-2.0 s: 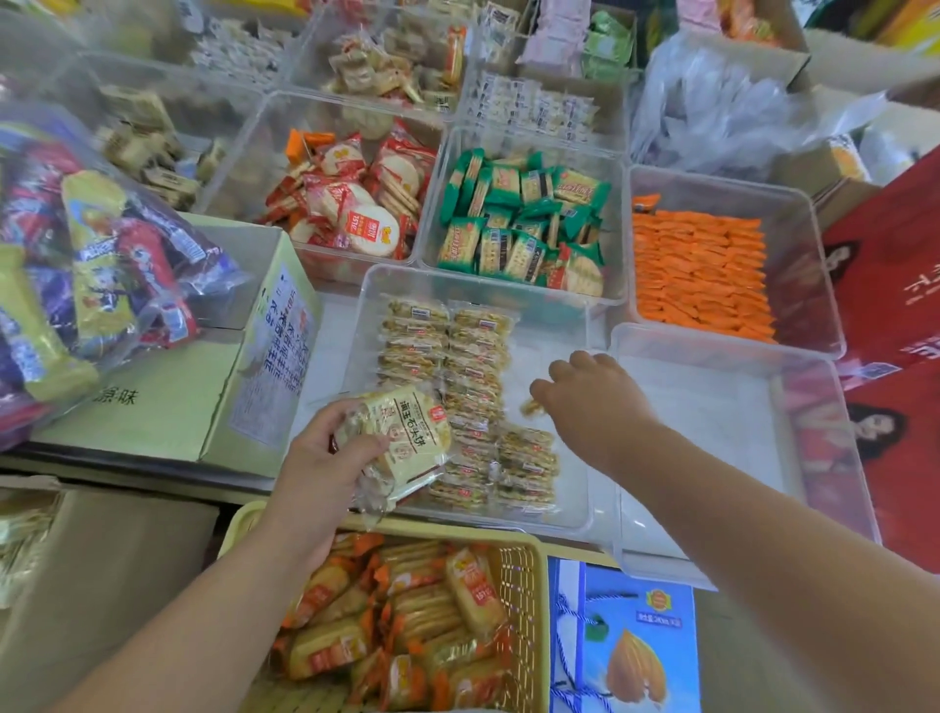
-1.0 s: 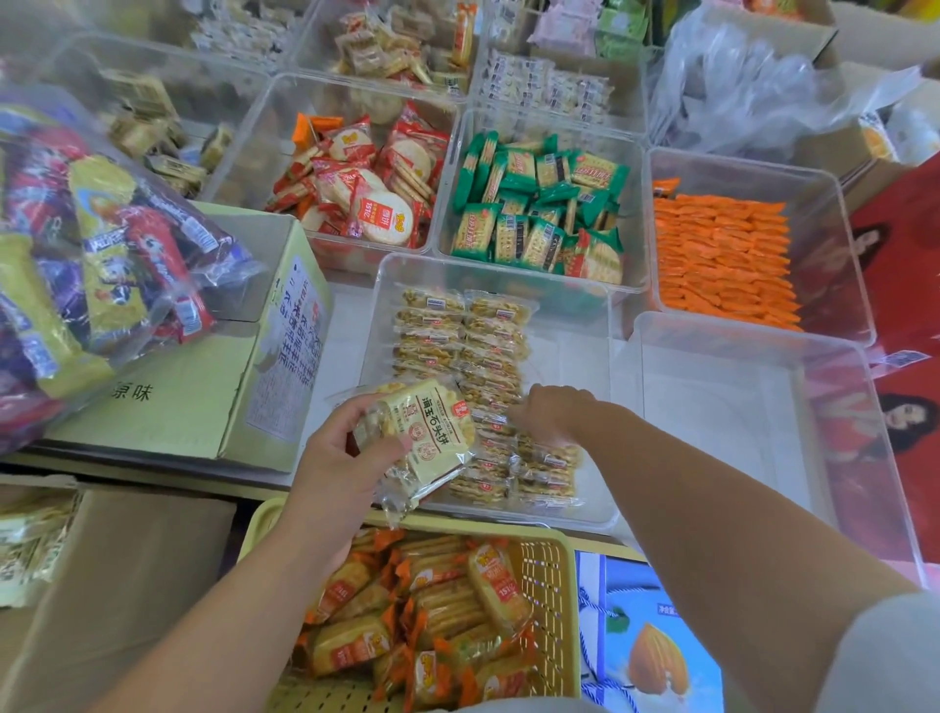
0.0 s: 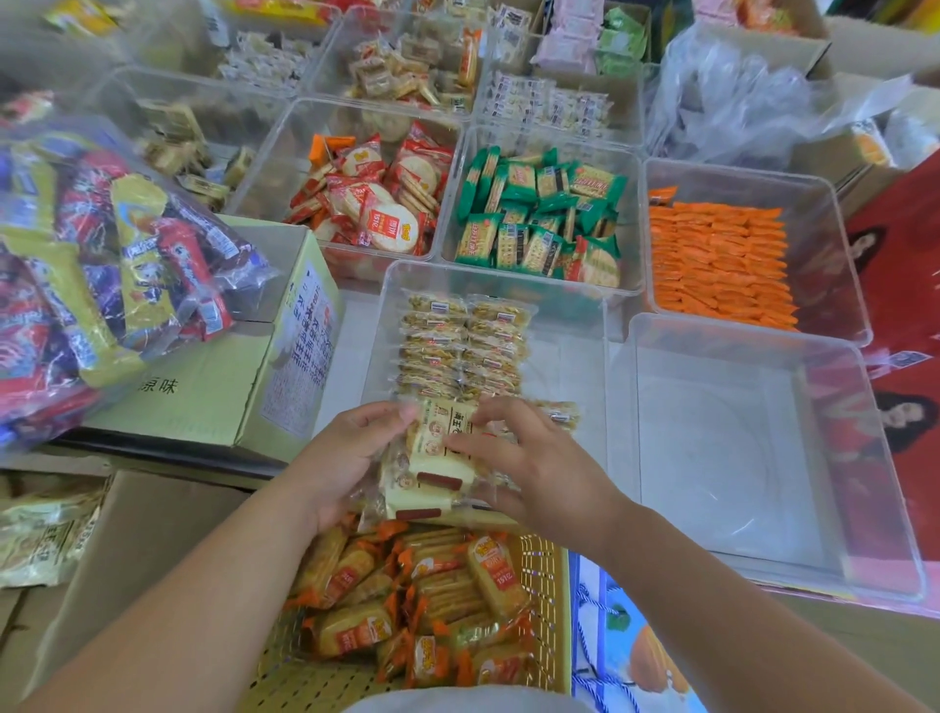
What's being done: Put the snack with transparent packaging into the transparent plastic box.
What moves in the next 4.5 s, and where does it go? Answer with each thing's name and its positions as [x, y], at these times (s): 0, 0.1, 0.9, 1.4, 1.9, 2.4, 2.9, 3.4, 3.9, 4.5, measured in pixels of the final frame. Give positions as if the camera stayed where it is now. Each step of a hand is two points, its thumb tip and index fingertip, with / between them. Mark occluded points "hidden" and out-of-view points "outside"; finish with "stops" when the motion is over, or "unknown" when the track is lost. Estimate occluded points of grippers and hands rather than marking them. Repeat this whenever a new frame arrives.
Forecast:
clear-wrapped cracker packet: [445, 441] [445, 435] [543, 380] [533, 401] hidden hidden hidden hidden hidden hidden
clear-wrapped cracker packet: [414, 485] [413, 483] [421, 442] [420, 441] [429, 448] [480, 400] [552, 351] [536, 380] hidden hidden
clear-wrapped cracker packet: hidden hidden hidden hidden hidden [406, 439] [409, 436] [407, 435] [407, 425] [489, 380]
left hand: [428, 407]/[433, 412] [417, 391]/[428, 408] [409, 417]/[408, 409] [409, 419]/[403, 410] [413, 422]/[413, 411] [370, 385]/[413, 411] [384, 398]/[411, 413] [381, 401]/[408, 411] [388, 396]/[409, 399] [431, 369]/[421, 334]
right hand: [471, 488]/[450, 429] [473, 471]/[462, 426] [564, 380]/[543, 372] [557, 404]/[548, 406] [490, 466]/[461, 392] [483, 425]/[481, 387] [563, 347]/[553, 335] [534, 367]/[542, 372] [508, 378]/[517, 354] [522, 398]/[497, 367]

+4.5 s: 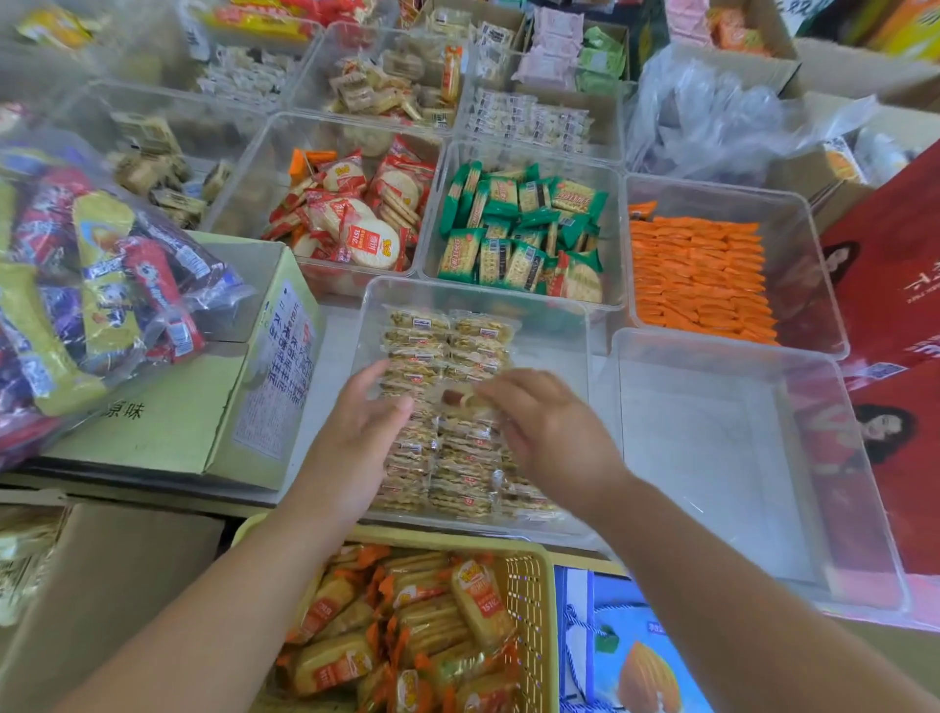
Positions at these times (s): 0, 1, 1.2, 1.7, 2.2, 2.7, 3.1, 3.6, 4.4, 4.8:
clear-wrapped cracker packet: [470, 400] [520, 381] [520, 381] hidden hidden hidden hidden hidden hidden hidden
clear-wrapped cracker packet: hidden hidden hidden hidden hidden hidden hidden hidden outside [463, 670]
clear-wrapped cracker packet: hidden hidden hidden hidden hidden hidden hidden hidden outside [358, 673]
clear-wrapped cracker packet: hidden hidden hidden outside outside outside outside outside [198, 701] [354, 635]
left hand: [408, 392]/[399, 355] [396, 450]/[336, 389] [398, 452]/[340, 390] [250, 652]/[221, 587] outside outside outside outside outside/[180, 701] [413, 712]/[385, 607]
right hand: [504, 418]/[478, 387] [546, 381]/[528, 369] [539, 383]/[529, 374] [315, 560]/[305, 517] outside outside outside outside outside [488, 620]/[497, 576]

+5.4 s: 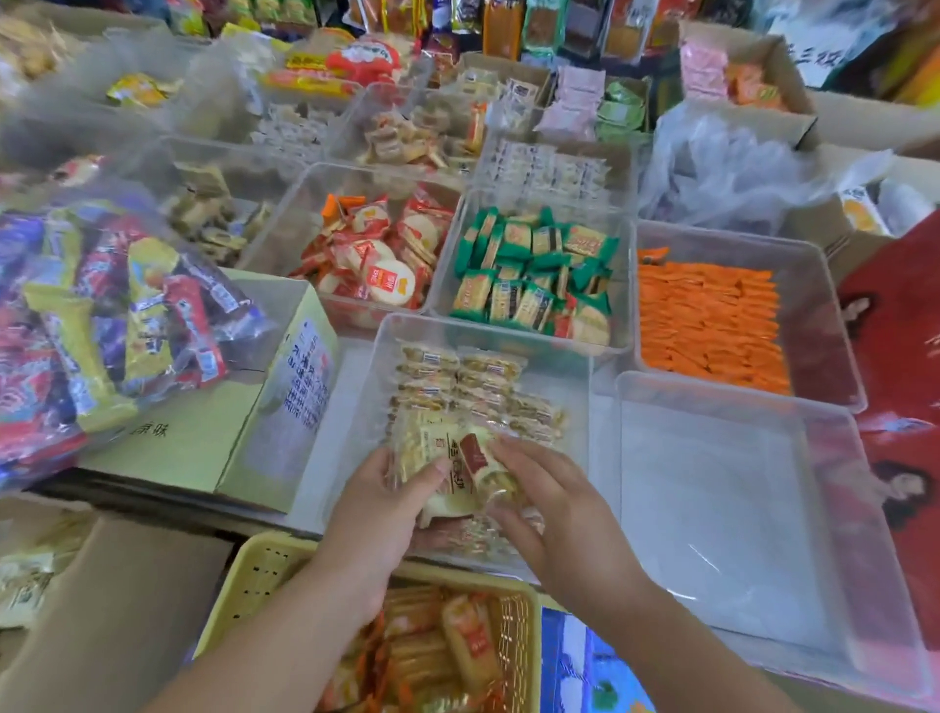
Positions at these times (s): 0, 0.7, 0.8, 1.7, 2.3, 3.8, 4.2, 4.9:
clear-wrapped cracker packet: [488, 468] [526, 376] [525, 382] hidden hidden hidden hidden hidden
clear-wrapped cracker packet: [438, 463] [396, 433] [394, 434] [412, 441] [518, 382] [529, 379] hidden hidden
clear-wrapped cracker packet: [423, 463] [388, 438] [387, 439] [407, 454] [397, 432] [382, 443] [365, 439] hidden
left hand: [448, 452]/[426, 441] [404, 457]/[372, 418] [402, 458]/[370, 418] [399, 438]/[408, 445] [381, 429]/[386, 434] [363, 437]/[370, 429] [330, 428]/[349, 437] [323, 542]/[312, 513]
right hand: [490, 503]/[490, 447] [561, 373]/[527, 358] [560, 382]/[532, 367] [467, 487]/[443, 404] [537, 392]/[533, 369] [483, 401]/[537, 366] [463, 408]/[493, 354] [388, 519]/[403, 508]

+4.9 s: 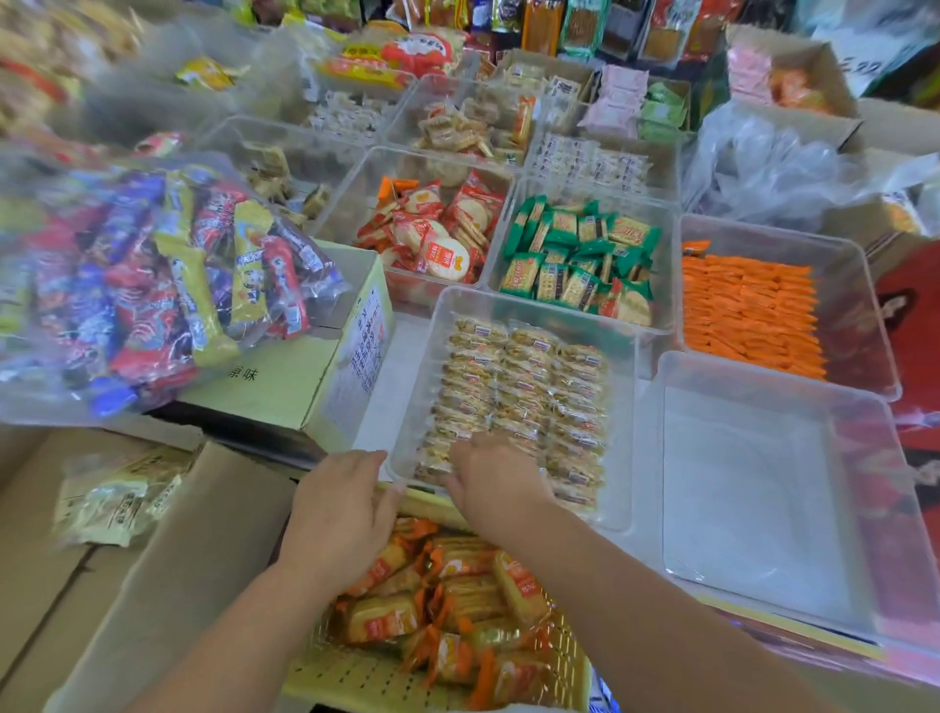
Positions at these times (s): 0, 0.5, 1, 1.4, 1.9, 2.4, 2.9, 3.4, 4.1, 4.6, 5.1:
clear-wrapped cracker packet: hidden hidden [155, 471] [155, 471] [172, 473] [63, 481] outside [400, 527] [432, 449] hidden hidden
clear-wrapped cracker packet: hidden hidden [120, 513] [120, 513] [144, 516] [47, 543] outside [289, 538] [298, 534] [324, 541] [437, 418]
clear-wrapped cracker packet: hidden hidden outside [65, 484] [104, 480] outside outside [271, 540] [264, 507] [299, 526] [328, 540]
left hand: [397, 479]/[380, 458] [332, 618]/[313, 544] [6, 553]/outside [72, 449]/[75, 489] [150, 472]/[124, 484] [23, 520]/outside [37, 631]/outside [322, 593]/[253, 468] [262, 527]/[274, 502] [295, 532]/[313, 510] [293, 519]/[318, 513]
right hand: [452, 465]/[463, 459] [393, 492]/[412, 437] [62, 612]/[112, 550] [63, 605]/[122, 560] [77, 600]/[112, 555] [69, 610]/[91, 527] outside/[19, 523] [406, 516]/[394, 493] [427, 456]/[423, 426] [390, 564]/[353, 477] [467, 443]/[462, 401]

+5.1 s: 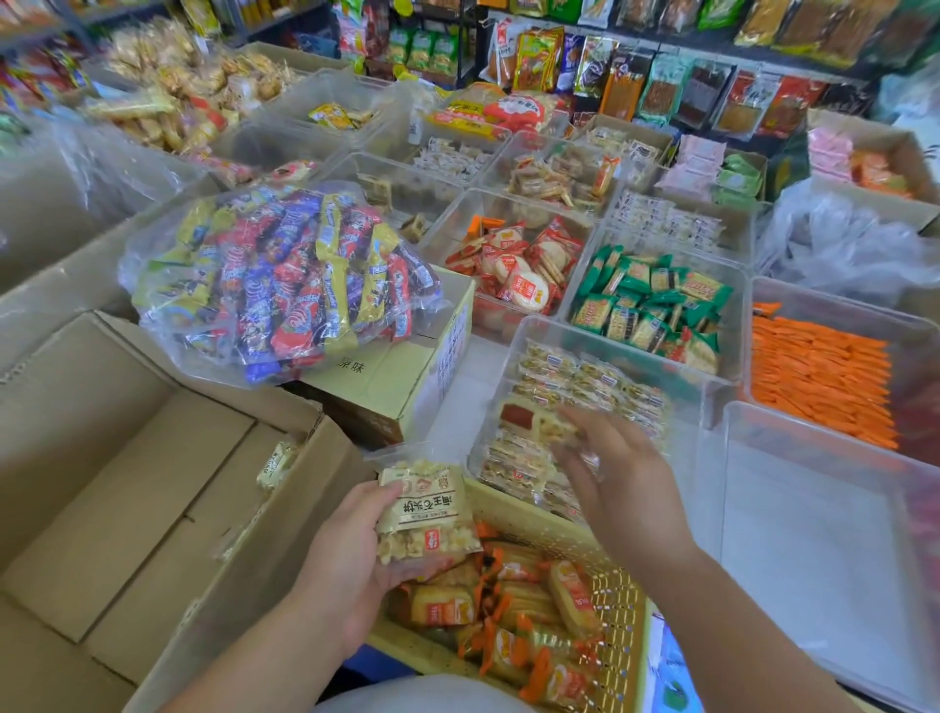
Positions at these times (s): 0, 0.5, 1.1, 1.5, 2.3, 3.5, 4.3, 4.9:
clear-wrapped cracker packet: [536, 420] [530, 446] hidden hidden hidden hidden hidden hidden
clear-wrapped cracker packet: [425, 513] [401, 510] [501, 476] [581, 402] hidden hidden hidden hidden
clear-wrapped cracker packet: hidden hidden hidden hidden hidden [262, 449] [275, 466] hidden
clear-wrapped cracker packet: [243, 541] [243, 541] [243, 541] [243, 541] [243, 541] [199, 494] [252, 502] [238, 504]
left hand: [400, 489]/[416, 489] [375, 488]/[393, 486] [485, 444]/[493, 445] [518, 467]/[469, 408] [435, 449]/[427, 410] [211, 486]/[213, 464] [313, 478]/[294, 451] [276, 483]/[265, 460]
right hand: [558, 446]/[558, 409] [517, 443]/[527, 449] [503, 534]/[496, 470] [582, 407]/[576, 384] [499, 423]/[518, 381] [269, 519]/[265, 484] [271, 522]/[263, 488] [272, 527]/[259, 481]

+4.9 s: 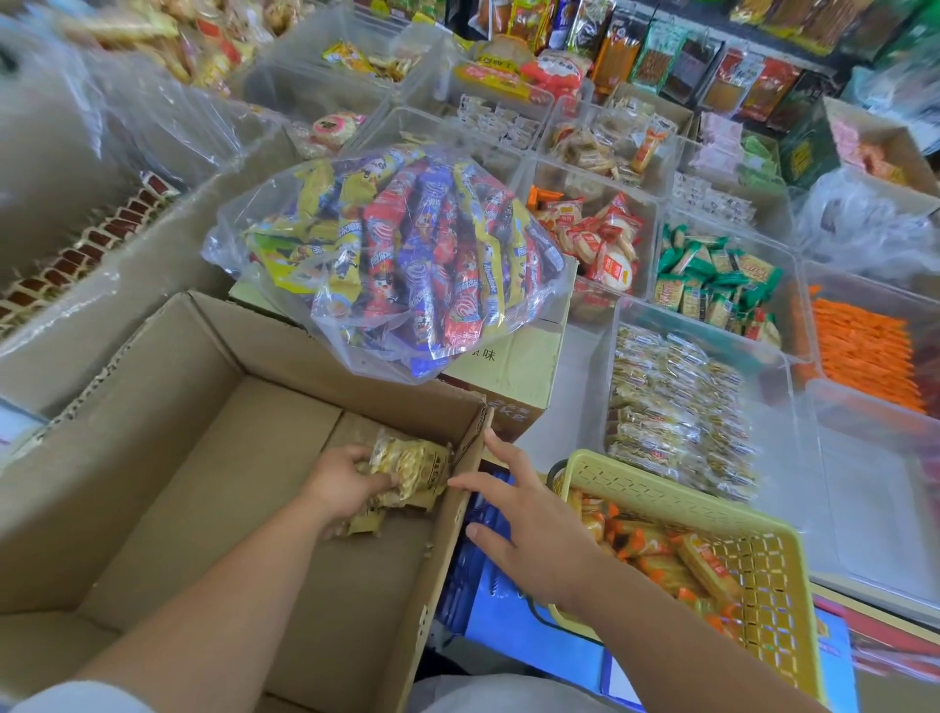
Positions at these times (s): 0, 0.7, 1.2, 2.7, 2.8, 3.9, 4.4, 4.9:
clear-wrapped cracker packet: [411, 470] [483, 452] [938, 540] [711, 369] [700, 379] hidden hidden hidden
clear-wrapped cracker packet: hidden hidden hidden [606, 390] [612, 391] [675, 339] [660, 360] hidden
clear-wrapped cracker packet: hidden hidden hidden [642, 395] [649, 399] [667, 400] [658, 398] [709, 402]
clear-wrapped cracker packet: [367, 503] [391, 530] [733, 575] [657, 444] [665, 445] [674, 438] [665, 435] [699, 414]
left hand: [398, 478]/[368, 452] [421, 480]/[387, 429] [685, 519]/[671, 478] [612, 402]/[596, 397] [616, 403]/[609, 399] [611, 386]/[632, 403] [604, 390]/[618, 398] [637, 365]/[649, 373]
right hand: [465, 529]/[447, 483] [531, 452]/[525, 365] [770, 508]/[700, 471] [651, 382]/[649, 375] [648, 385]/[639, 375] [680, 352]/[686, 352] [647, 376]/[642, 344] [722, 417]/[715, 381]

